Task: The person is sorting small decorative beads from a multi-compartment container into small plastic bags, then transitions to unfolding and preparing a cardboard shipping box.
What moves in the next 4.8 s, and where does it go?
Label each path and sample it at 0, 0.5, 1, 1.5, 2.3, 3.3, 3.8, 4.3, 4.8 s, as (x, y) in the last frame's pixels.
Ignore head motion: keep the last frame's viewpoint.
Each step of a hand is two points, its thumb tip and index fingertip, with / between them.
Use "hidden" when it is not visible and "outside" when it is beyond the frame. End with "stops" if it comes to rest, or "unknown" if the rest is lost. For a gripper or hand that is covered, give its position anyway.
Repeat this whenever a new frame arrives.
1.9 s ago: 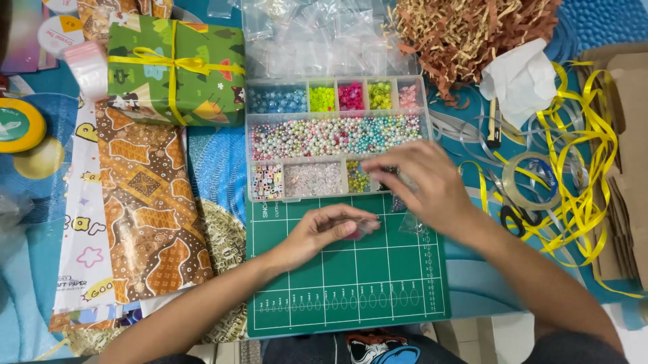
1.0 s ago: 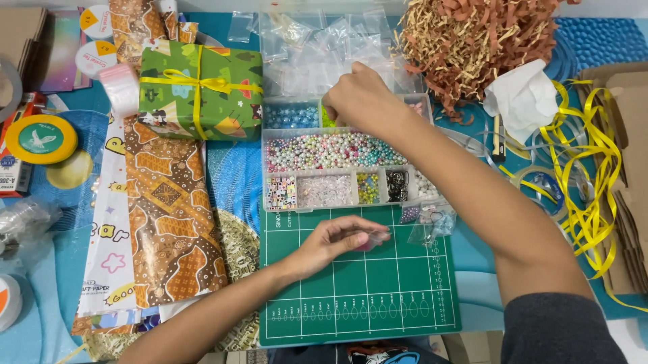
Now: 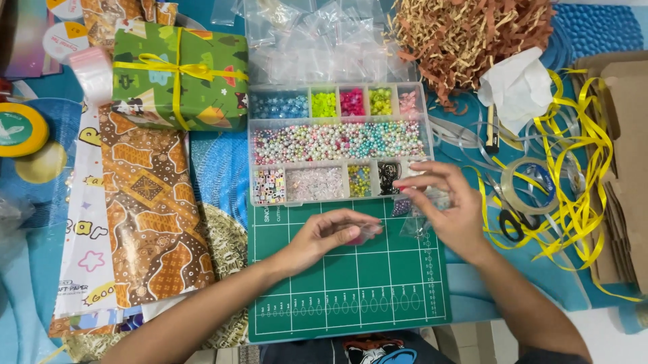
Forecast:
bright pink bead: (399, 187) (379, 223) (373, 228) hidden hidden hidden hidden hidden hidden
right hand: (401, 192)/(412, 166) (384, 222)/(385, 205) (383, 227)/(377, 217) (383, 230)/(374, 224) (346, 146)/(341, 137) (398, 203)/(404, 176) (383, 222)/(382, 203) (382, 184)/(373, 178) (339, 146)/(338, 142)

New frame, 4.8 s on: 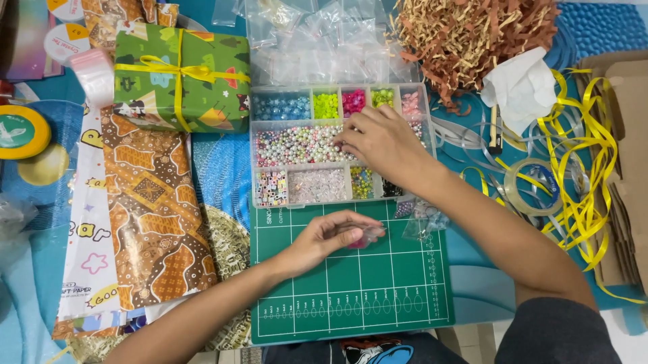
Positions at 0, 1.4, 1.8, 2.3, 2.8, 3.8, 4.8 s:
right hand: (341, 147)/(341, 143) (384, 226)/(383, 228) (361, 136)/(365, 136) (351, 140)/(352, 130) (350, 133)/(354, 138) (382, 230)/(377, 227) (385, 158)/(373, 155)

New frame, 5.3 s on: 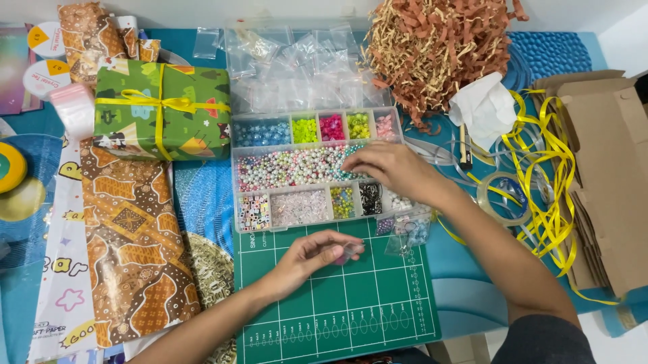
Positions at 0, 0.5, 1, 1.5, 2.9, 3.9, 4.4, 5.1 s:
right hand: (355, 173)/(343, 167) (370, 185)/(360, 163) (366, 245)/(364, 230) (365, 232)/(368, 214) (356, 253)/(356, 250) (447, 118)/(451, 111) (440, 119)/(441, 119) (419, 128)/(420, 122)

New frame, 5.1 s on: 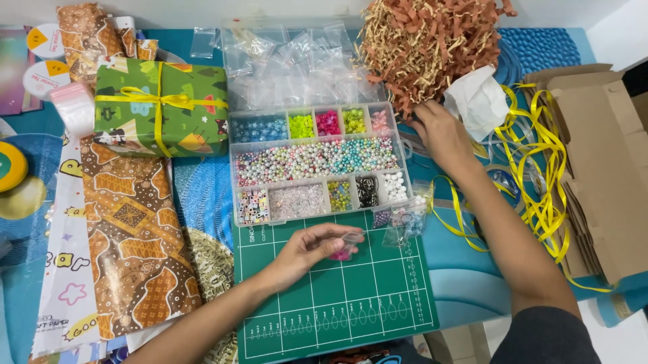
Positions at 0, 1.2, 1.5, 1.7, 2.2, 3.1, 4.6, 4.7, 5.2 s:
right hand: (413, 123)/(413, 117) (398, 145)/(387, 128) (349, 162)/(333, 150) (344, 136)/(333, 129) (330, 121)/(331, 132) (330, 126)/(327, 126) (363, 229)/(357, 225) (362, 230)/(356, 226) (358, 232)/(350, 230)

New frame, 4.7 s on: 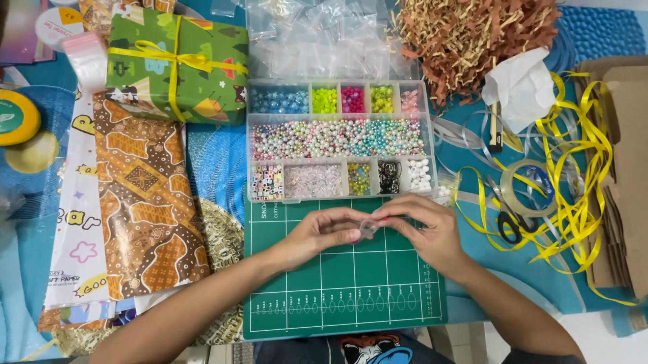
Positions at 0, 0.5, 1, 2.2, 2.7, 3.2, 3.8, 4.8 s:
bright pink bead: (374, 218) (381, 217) (388, 215) hidden hidden (385, 220) (379, 219) (388, 224)
left hand: (362, 237)/(374, 219) (361, 234)/(375, 219) (351, 214)/(376, 220) (362, 240)/(370, 218) (362, 233)/(374, 216) stops

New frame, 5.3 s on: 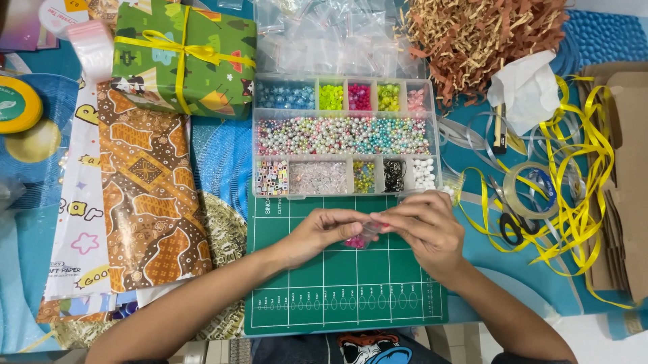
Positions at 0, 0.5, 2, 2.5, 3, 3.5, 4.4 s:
left hand: (364, 228)/(379, 219) (368, 230)/(380, 219) (368, 231)/(381, 219) (367, 233)/(379, 222) (366, 231)/(378, 223) (370, 243)/(384, 233) (366, 240)/(383, 233)
right hand: (385, 223)/(379, 215) (384, 221)/(374, 217) (378, 226)/(359, 219) (381, 223)/(359, 213) (380, 225)/(360, 211) (363, 209)/(352, 194) (297, 176)/(292, 170)

